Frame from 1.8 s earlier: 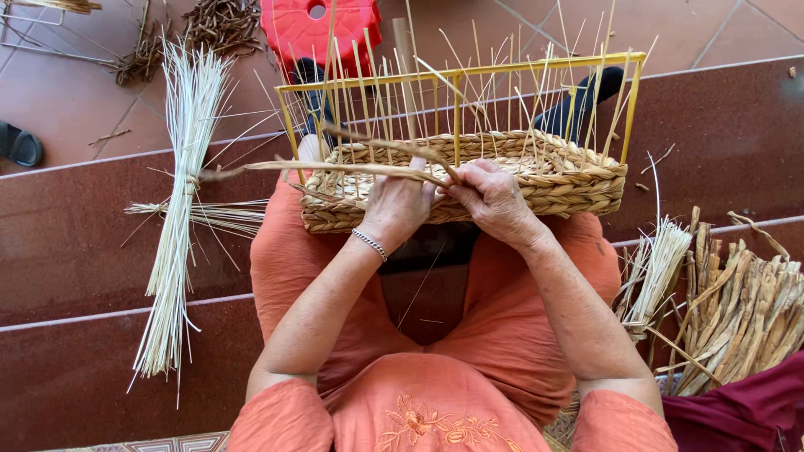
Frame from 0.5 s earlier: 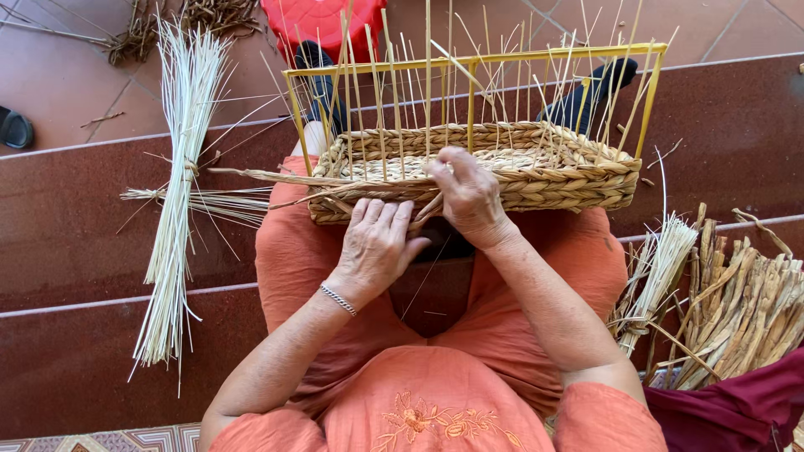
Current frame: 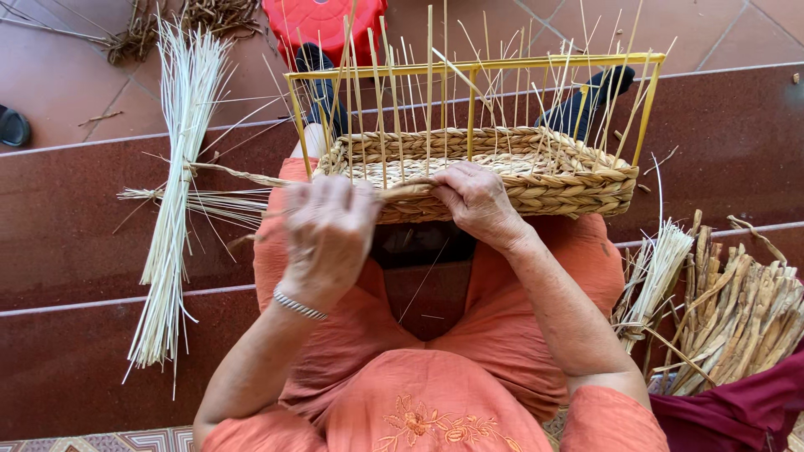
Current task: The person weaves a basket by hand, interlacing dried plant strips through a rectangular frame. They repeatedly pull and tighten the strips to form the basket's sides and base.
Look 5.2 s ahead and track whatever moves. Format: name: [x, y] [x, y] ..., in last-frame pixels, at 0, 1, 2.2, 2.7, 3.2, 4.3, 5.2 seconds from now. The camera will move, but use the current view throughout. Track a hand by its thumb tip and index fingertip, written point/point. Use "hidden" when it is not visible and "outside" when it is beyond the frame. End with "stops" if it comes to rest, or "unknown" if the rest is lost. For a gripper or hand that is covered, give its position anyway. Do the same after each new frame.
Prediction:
left hand: [381, 192]/[368, 188] [409, 218]/[407, 188] [365, 219]/[365, 212] [311, 194]/[320, 185] [409, 172]/[397, 174] [362, 221]/[352, 199] [384, 174]/[381, 160]
right hand: [431, 190]/[432, 181] [426, 188]/[423, 181] [426, 204]/[410, 182] [419, 209]/[411, 190] [423, 194]/[420, 182] [399, 168]/[407, 152] [401, 189]/[399, 177]

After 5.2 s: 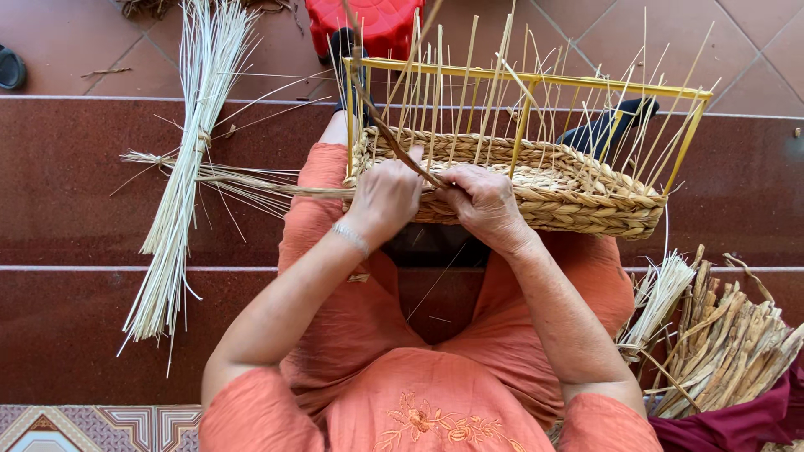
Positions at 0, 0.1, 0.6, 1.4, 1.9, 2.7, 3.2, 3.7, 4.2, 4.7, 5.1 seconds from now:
long dried plant strip: hidden hidden hidden hidden hidden [660, 311] [391, 214] [357, 200] [328, 188] [277, 179] [268, 176]
left hand: [423, 173]/[422, 159] [434, 157]/[424, 150] [424, 221]/[424, 198] [385, 189]/[372, 184] [382, 186]/[371, 181] [388, 181]/[381, 165] [247, 152]/[268, 149] [162, 99]/[151, 94] [414, 193]/[408, 185] [388, 239]/[380, 228] [365, 161]/[371, 145]
right hand: [439, 191]/[440, 179] [440, 189]/[439, 177] [429, 180]/[430, 178] [687, 267]/[693, 261] [721, 335]/[747, 337] [630, 251]/[636, 248] [467, 232]/[465, 224] [430, 190]/[434, 171] [436, 200]/[440, 195] [431, 165]/[429, 147] [420, 182]/[417, 169]

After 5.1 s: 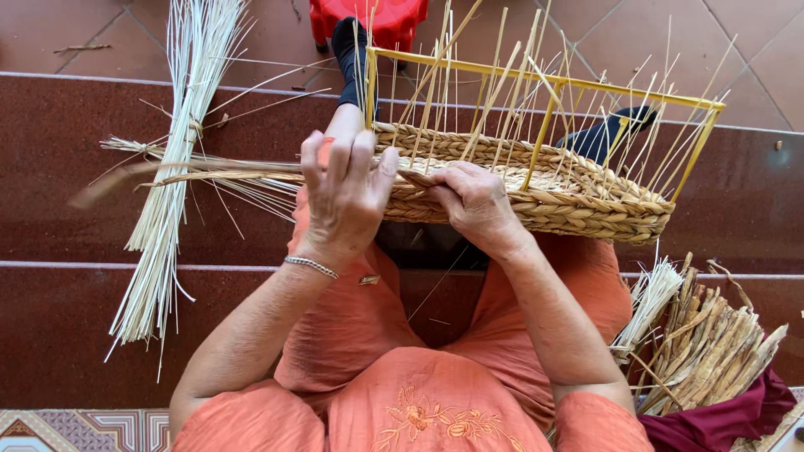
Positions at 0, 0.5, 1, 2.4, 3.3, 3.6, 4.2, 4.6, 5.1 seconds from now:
woven basket with yellow rectangular frame: [518, 176] [515, 172] [517, 172] [514, 175] [512, 171] [508, 170] [505, 168] [508, 171] [504, 164]
long dried plant strip: [276, 177] [277, 174] [260, 192] [251, 76] [244, 176] [253, 184] [248, 174] [361, 65] [280, 133]
left hand: [383, 167]/[391, 151] [418, 155]/[413, 159] [399, 200]/[389, 174] [428, 144]/[414, 142] [361, 186]/[355, 177] [366, 215]/[350, 192] [376, 155]/[377, 127] [397, 157]/[385, 155] [359, 180]/[381, 175]
right hand: [433, 187]/[432, 174] [437, 180]/[435, 168] [427, 185]/[428, 180] [427, 185]/[425, 176] [406, 173]/[414, 175] [404, 169]/[403, 153] [405, 174]/[401, 166] [408, 175]/[402, 166] [393, 169]/[391, 161]

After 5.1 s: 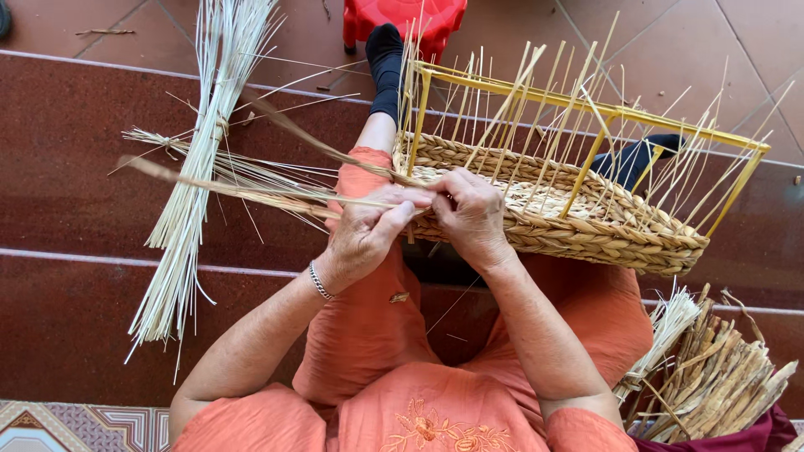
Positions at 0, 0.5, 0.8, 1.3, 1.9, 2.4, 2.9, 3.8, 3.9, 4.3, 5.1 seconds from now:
woven basket with yellow rectangular frame: [550, 196] [551, 199] [547, 204] [552, 208] [556, 212] [574, 221] [555, 206] [543, 196] stops
long dried plant strip: hidden hidden hidden hidden [747, 342] [490, 317] [402, 269] [272, 198] [261, 198] [223, 213] [328, 182]
left hand: [406, 203]/[426, 199] [399, 196]/[385, 196] [393, 190]/[384, 194] [388, 187]/[379, 191] [399, 184]/[392, 183] [366, 218]/[387, 213] [165, 105]/[157, 73] [418, 201]/[415, 191] [410, 209]/[404, 192] [379, 203]/[366, 192] [412, 157]/[429, 146]
right hand: [433, 190]/[432, 182] [434, 192]/[436, 184] [669, 264]/[676, 257] [691, 381]/[714, 387] [738, 343]/[747, 346] [444, 286]/[446, 273] [439, 190]/[442, 174] [438, 185]/[448, 171] [436, 180]/[457, 149] [425, 194]/[420, 175] [424, 164]/[421, 148]

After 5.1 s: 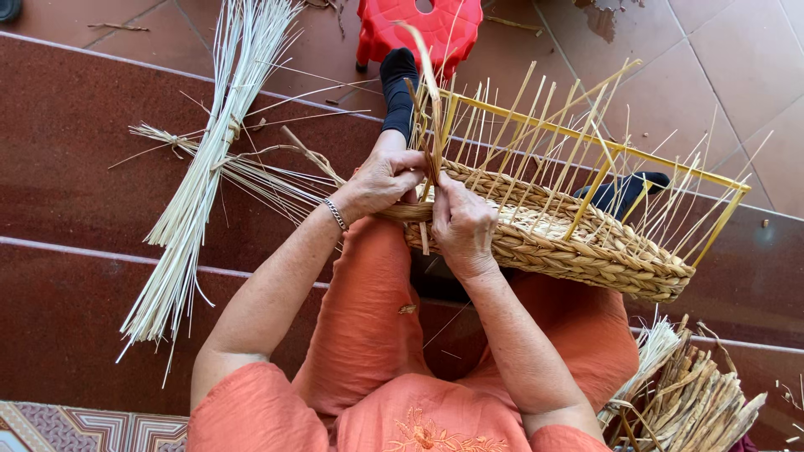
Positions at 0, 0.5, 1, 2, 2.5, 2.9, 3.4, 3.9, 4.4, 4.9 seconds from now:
long dried plant strip: [345, 192] [326, 183] [321, 192] [354, 185] [313, 136] [499, 69] [543, 80] [548, 89] [493, 64] [479, 72]
left hand: [427, 174]/[444, 166] [435, 170]/[440, 123] [411, 178]/[418, 166] [273, 119]/[314, 131] [190, 103]/[252, 108] [413, 233]/[389, 213] [418, 209]/[413, 187] [414, 179]/[408, 169] [425, 177]/[410, 141] [436, 170]/[446, 160]
right hand: [440, 182]/[439, 167] [429, 193]/[428, 193] [464, 201]/[459, 193] [427, 197]/[422, 185] [399, 180]/[397, 174] [444, 177]/[441, 170] [453, 185]/[450, 176] [452, 191]/[451, 182] [460, 170]/[453, 151] [442, 154]/[437, 143]

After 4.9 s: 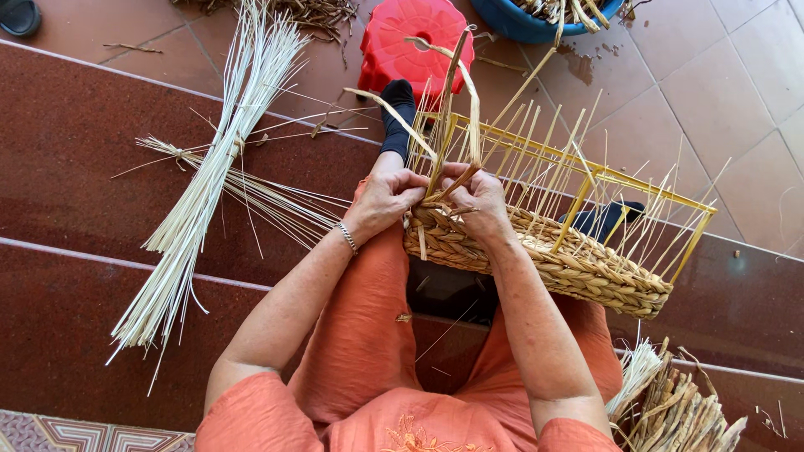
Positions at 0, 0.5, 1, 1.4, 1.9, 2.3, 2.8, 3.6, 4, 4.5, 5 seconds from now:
woven basket with yellow rectangular frame: [540, 239] [542, 238] [543, 240] [549, 241] [558, 250] [559, 250] [557, 248] [551, 241] [549, 242] [548, 239] [549, 235]
long dried plant strip: [474, 100] [471, 103] [448, 111] [450, 112] [444, 105] [445, 105] [433, 99] [377, 112] [500, 105] [560, 116] [616, 290]
left hand: [432, 186]/[442, 178] [433, 217]/[445, 183] [437, 203]/[437, 195] [444, 194]/[432, 194] [437, 193]/[430, 183] [441, 191]/[437, 178] [427, 210]/[439, 192] [442, 197]/[435, 184] [445, 218]/[452, 197] [442, 208]/[445, 198] [449, 197]/[458, 187]
right hand: [439, 171]/[433, 162] [446, 186]/[458, 160] [461, 200]/[470, 186] [456, 203]/[445, 195] [465, 242]/[454, 257] [488, 281]/[487, 273] [596, 324]/[573, 319] [460, 203]/[463, 182] [457, 204]/[460, 193] [457, 216]/[472, 223] [584, 275]/[603, 277]

